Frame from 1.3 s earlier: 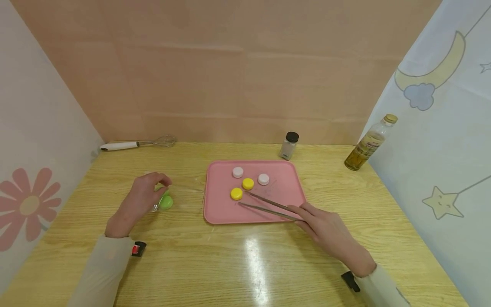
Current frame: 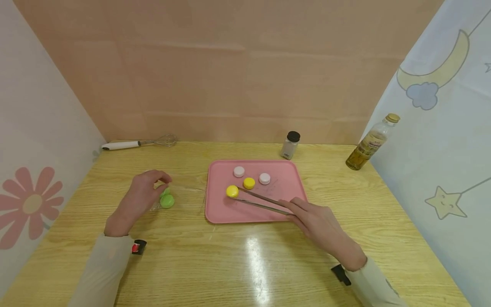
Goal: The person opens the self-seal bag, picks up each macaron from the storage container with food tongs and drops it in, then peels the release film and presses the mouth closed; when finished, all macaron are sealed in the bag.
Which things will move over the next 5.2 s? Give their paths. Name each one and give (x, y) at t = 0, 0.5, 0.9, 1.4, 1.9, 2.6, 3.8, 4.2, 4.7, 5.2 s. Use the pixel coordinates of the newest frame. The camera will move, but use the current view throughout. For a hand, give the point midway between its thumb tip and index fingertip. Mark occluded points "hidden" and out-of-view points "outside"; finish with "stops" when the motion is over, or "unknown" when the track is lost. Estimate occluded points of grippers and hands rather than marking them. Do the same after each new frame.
metal food tongs: (274, 206) (250, 206) (237, 200) (227, 196) (219, 193) (212, 189) (208, 187) (209, 188) (213, 191) (217, 193)
yellow macaron: (232, 191) (209, 196) (196, 192) (187, 189) (181, 186) (175, 181) (172, 177) (176, 181) stops
right hand: (285, 212) (263, 212) (250, 205) (238, 202) (229, 198) (219, 194) (214, 192) (216, 193) (220, 196) (224, 198)

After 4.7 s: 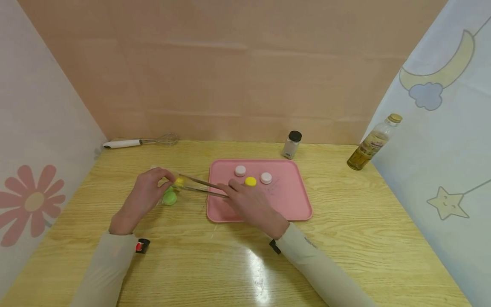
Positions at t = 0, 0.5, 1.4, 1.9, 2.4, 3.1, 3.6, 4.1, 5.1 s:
metal food tongs: (215, 190) (218, 192) (218, 191) (215, 191) (222, 194) (249, 201) (277, 206) (295, 209) (284, 202)
right hand: (222, 196) (226, 198) (225, 196) (222, 197) (230, 200) (260, 209) (289, 215) (307, 218) (295, 209)

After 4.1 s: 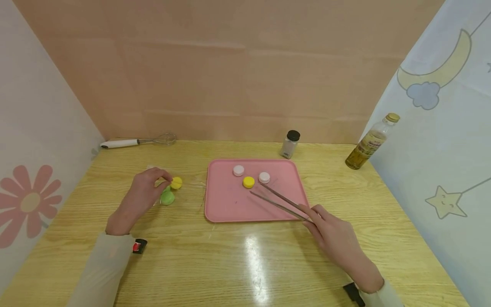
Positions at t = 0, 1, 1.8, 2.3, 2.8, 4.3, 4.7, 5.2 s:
metal food tongs: (292, 208) (282, 202) (281, 202) (263, 205) (238, 205) (221, 198) (235, 200) (267, 202)
yellow macaron: (249, 182) (249, 182) (246, 182) (221, 189) (198, 193) (178, 191) stops
right hand: (304, 218) (293, 209) (293, 209) (272, 213) (248, 211) (229, 204) (246, 207) (277, 209)

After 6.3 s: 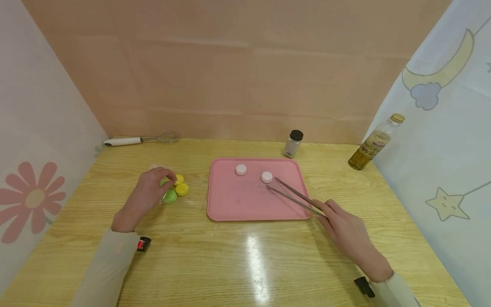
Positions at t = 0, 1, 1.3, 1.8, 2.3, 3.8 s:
metal food tongs: (305, 204) (296, 202) (280, 208) (256, 206) (237, 204) (245, 204)
pale pink macaron: (266, 177) (260, 180) (240, 189) (214, 191) (197, 193) (183, 202)
right hand: (318, 213) (306, 209) (290, 216) (266, 212) (247, 209) (259, 210)

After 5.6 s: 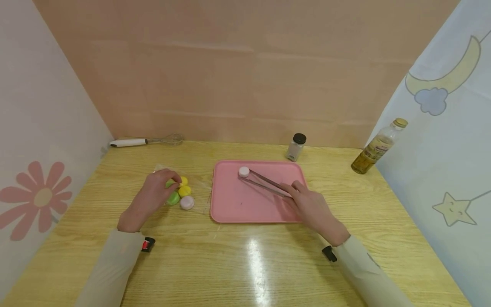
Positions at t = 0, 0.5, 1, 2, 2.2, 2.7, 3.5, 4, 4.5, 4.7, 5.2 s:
metal food tongs: (275, 188) (276, 188) (265, 201) (236, 200) (236, 198) (231, 194) (230, 194) (251, 199) (303, 198) (324, 198) (351, 200)
pale pink macaron: (244, 171) (244, 173) (226, 187) (200, 191) (200, 188) (196, 184) stops
right hand: (286, 194) (287, 196) (276, 208) (247, 205) (245, 203) (240, 199) (240, 199) (259, 205) (315, 207) (336, 208) (364, 211)

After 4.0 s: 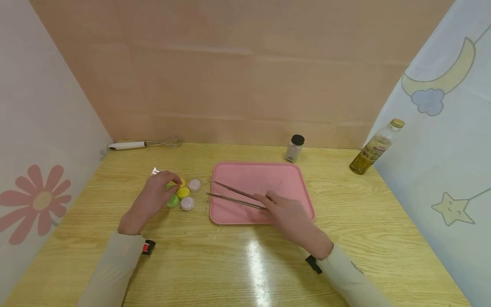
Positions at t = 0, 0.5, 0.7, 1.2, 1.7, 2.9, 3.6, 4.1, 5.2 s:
metal food tongs: (250, 200) (302, 199) (323, 199) (350, 200) (349, 202) (347, 206) stops
left hand: (180, 188) (180, 188) (180, 188) (180, 188) (180, 188) (181, 187) (190, 176) (199, 171) (208, 179)
right hand: (258, 206) (313, 208) (335, 208) (363, 211) (362, 213) (345, 210) (258, 221) (198, 228) (190, 208)

